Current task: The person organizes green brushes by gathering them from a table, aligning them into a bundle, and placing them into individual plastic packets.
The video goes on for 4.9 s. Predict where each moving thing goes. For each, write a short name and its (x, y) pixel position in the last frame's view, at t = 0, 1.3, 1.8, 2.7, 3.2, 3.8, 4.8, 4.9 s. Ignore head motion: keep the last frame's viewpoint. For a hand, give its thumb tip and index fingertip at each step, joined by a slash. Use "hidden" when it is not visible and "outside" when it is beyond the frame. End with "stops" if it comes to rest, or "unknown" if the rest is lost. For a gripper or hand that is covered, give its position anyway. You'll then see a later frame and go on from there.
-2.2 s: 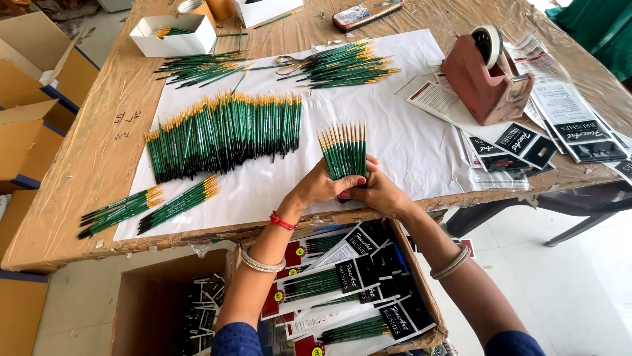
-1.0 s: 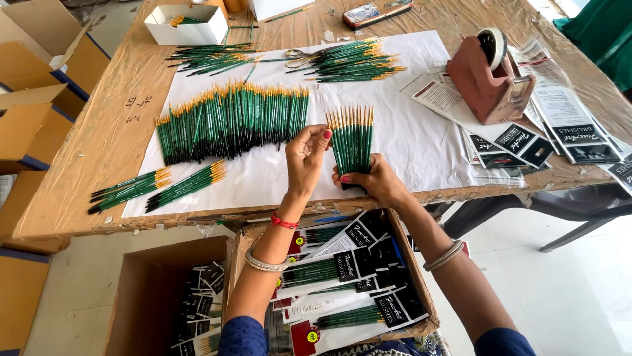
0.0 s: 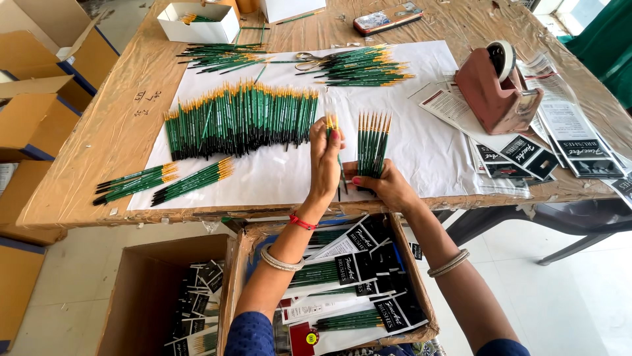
bunch of green paintbrushes: (371, 150) (416, 142) (433, 147) (379, 148) (362, 144) (324, 167) (271, 179) (271, 179)
left hand: (338, 126)/(344, 124) (345, 118)/(343, 119) (370, 61)/(376, 56) (373, 132)/(373, 131) (383, 138)/(379, 136) (329, 173)/(325, 179) (285, 189)/(262, 165) (284, 187)/(262, 164)
right hand: (353, 180)/(345, 172) (385, 158)/(372, 157) (420, 162)/(412, 154) (362, 174)/(355, 166) (362, 174)/(356, 171) (367, 175)/(355, 162) (402, 75)/(397, 64) (399, 57)/(396, 51)

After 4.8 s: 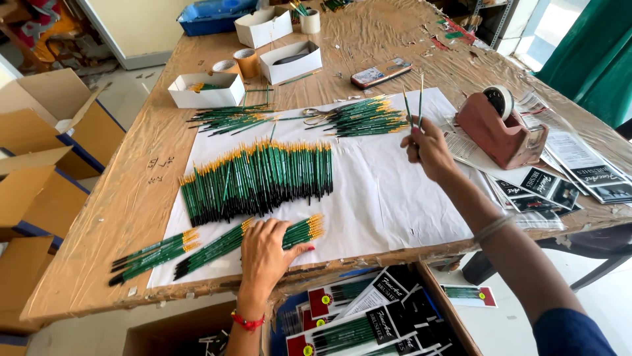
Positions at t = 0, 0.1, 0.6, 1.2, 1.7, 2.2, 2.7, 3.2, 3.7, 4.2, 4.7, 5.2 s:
bunch of green paintbrushes: (291, 235) (292, 235) (293, 232) (291, 223) (274, 239) stops
bunch of green paintbrushes: hidden hidden hidden (355, 140) (399, 205) (379, 201) (379, 203) (384, 205) (389, 207) (398, 241) (401, 211) (395, 210)
left hand: (314, 247)/(287, 223) (313, 246)/(287, 222) (311, 240)/(285, 217) (309, 231)/(292, 212) (345, 217)/(342, 203) (406, 224)/(405, 213) (400, 230)/(398, 211) (377, 194)/(373, 192) (359, 179)/(360, 185) (393, 144)/(394, 145) (367, 161)/(382, 169) (394, 195)/(388, 195)
right hand: (415, 127)/(408, 117) (406, 110)/(402, 105) (329, 153)/(334, 153) (345, 128)/(352, 131) (382, 222)/(377, 225) (374, 237)/(367, 217) (374, 238)/(368, 233) (375, 238)/(362, 229) (377, 240)/(364, 232) (384, 256)/(375, 256) (382, 241)/(365, 226) (379, 239)/(368, 228)

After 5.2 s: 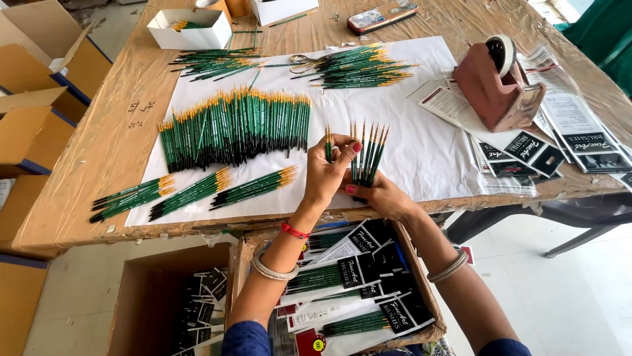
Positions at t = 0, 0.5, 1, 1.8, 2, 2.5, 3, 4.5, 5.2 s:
bunch of green paintbrushes: (366, 161) (367, 161) (351, 155) (266, 184) (266, 184) (262, 183) (270, 183) (279, 165) (292, 136)
bunch of green paintbrushes: hidden hidden hidden hidden hidden hidden hidden (352, 140) (341, 147)
left hand: (358, 144)/(355, 144) (366, 147)/(363, 147) (367, 149)/(366, 147) (284, 170)/(285, 192) (285, 169)/(284, 191) (281, 169)/(284, 188) (285, 166)/(283, 189) (292, 151)/(294, 174) (322, 136)/(326, 135)
right hand: (348, 189)/(339, 178) (349, 188)/(339, 180) (350, 188)/(339, 182) (302, 116)/(318, 106) (303, 112)/(316, 115) (353, 113)/(360, 119) (385, 54)/(388, 58) (342, 149)/(337, 145) (334, 174)/(325, 166)

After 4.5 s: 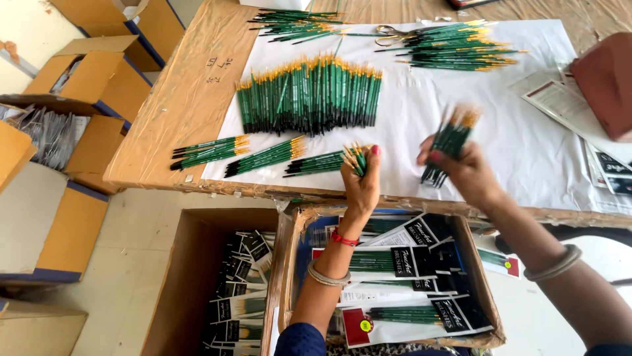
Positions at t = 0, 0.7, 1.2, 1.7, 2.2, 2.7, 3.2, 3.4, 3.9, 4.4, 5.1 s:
bunch of green paintbrushes: (357, 161) (386, 133) (390, 126) (391, 127) (364, 107) (374, 83) (386, 106) (404, 133) (419, 144) (418, 156) (398, 176)
bunch of green paintbrushes: (447, 146) (431, 151) (433, 152) (436, 151) (440, 156) (475, 156) (441, 154) (440, 155) (439, 153) (495, 139) (376, 93)
left hand: (376, 149)/(372, 174) (419, 139)/(419, 137) (431, 138)/(420, 138) (428, 135)/(421, 135) (411, 108)/(407, 107) (361, 69)/(364, 74) (405, 108)/(417, 122) (428, 141)/(429, 142) (431, 144)/(427, 143) (419, 163)/(398, 174) (413, 188)/(393, 167)
right hand: (432, 154)/(426, 149) (415, 180)/(406, 170) (414, 179)/(406, 170) (416, 179)/(408, 167) (418, 184)/(407, 174) (442, 171)/(434, 164) (419, 178)/(410, 169) (416, 185)/(407, 173) (412, 184)/(405, 176) (454, 160)/(448, 159) (365, 100)/(386, 108)

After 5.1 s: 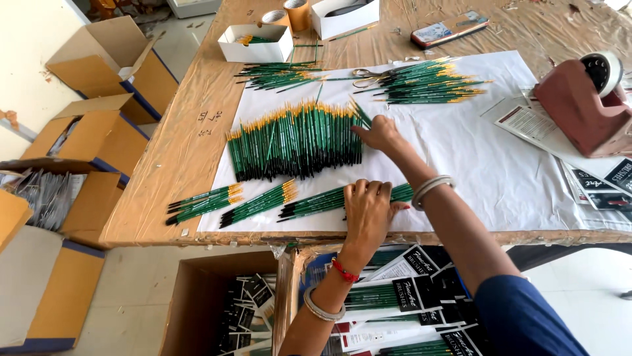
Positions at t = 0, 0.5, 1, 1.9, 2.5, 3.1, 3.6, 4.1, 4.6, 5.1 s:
bunch of green paintbrushes: (393, 195) (380, 181) (419, 227) stops
bunch of green paintbrushes: (365, 121) (379, 108) (444, 183) (420, 180) (423, 182) (425, 177) (427, 174) (427, 175) (429, 175) (417, 168)
left hand: (409, 204)/(388, 187) (400, 203)/(376, 187) (401, 181)/(397, 168) (440, 207)/(443, 194) (418, 177)/(423, 170) (401, 158)/(402, 157) (402, 153)/(405, 154) (421, 160)/(416, 162) (421, 158)/(418, 156) (434, 160)/(429, 164)
right hand: (356, 128)/(377, 133) (372, 116)/(379, 127) (423, 201)/(417, 202) (407, 211)/(406, 196) (407, 211)/(399, 205) (406, 208)/(397, 201) (406, 206)/(398, 200) (408, 208)/(398, 194) (409, 203)/(399, 193) (411, 203)/(402, 195)

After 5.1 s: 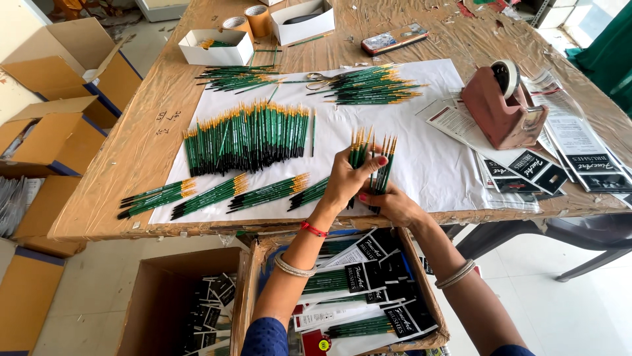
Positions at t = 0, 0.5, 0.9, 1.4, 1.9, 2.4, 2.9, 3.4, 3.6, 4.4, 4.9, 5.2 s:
bunch of green paintbrushes: (365, 163) (349, 174) (402, 186) (402, 189) (388, 182) stops
bunch of green paintbrushes: hidden (435, 143) (500, 150) (381, 126) (325, 116) (312, 128) (311, 130) (316, 126) (325, 105) (327, 168) stops
left hand: (377, 155)/(375, 159) (360, 168)/(355, 183) (425, 201)/(397, 186) (409, 200)/(392, 181) (248, 172)/(261, 183) (253, 177)/(265, 188) (251, 176)/(264, 188) (252, 172)/(263, 184) (255, 172)/(266, 184) (333, 182)/(333, 187) (342, 193)/(340, 184) (342, 192)/(340, 183)
right hand: (362, 196)/(355, 189) (412, 159)/(401, 154) (491, 159)/(480, 154) (380, 142)/(375, 148) (321, 123)/(333, 122) (311, 122)/(315, 122) (308, 124)/(313, 123) (308, 120)/(318, 114) (314, 105)/(321, 107) (322, 196)/(321, 194) (322, 204)/(318, 192) (322, 204)/(320, 192)

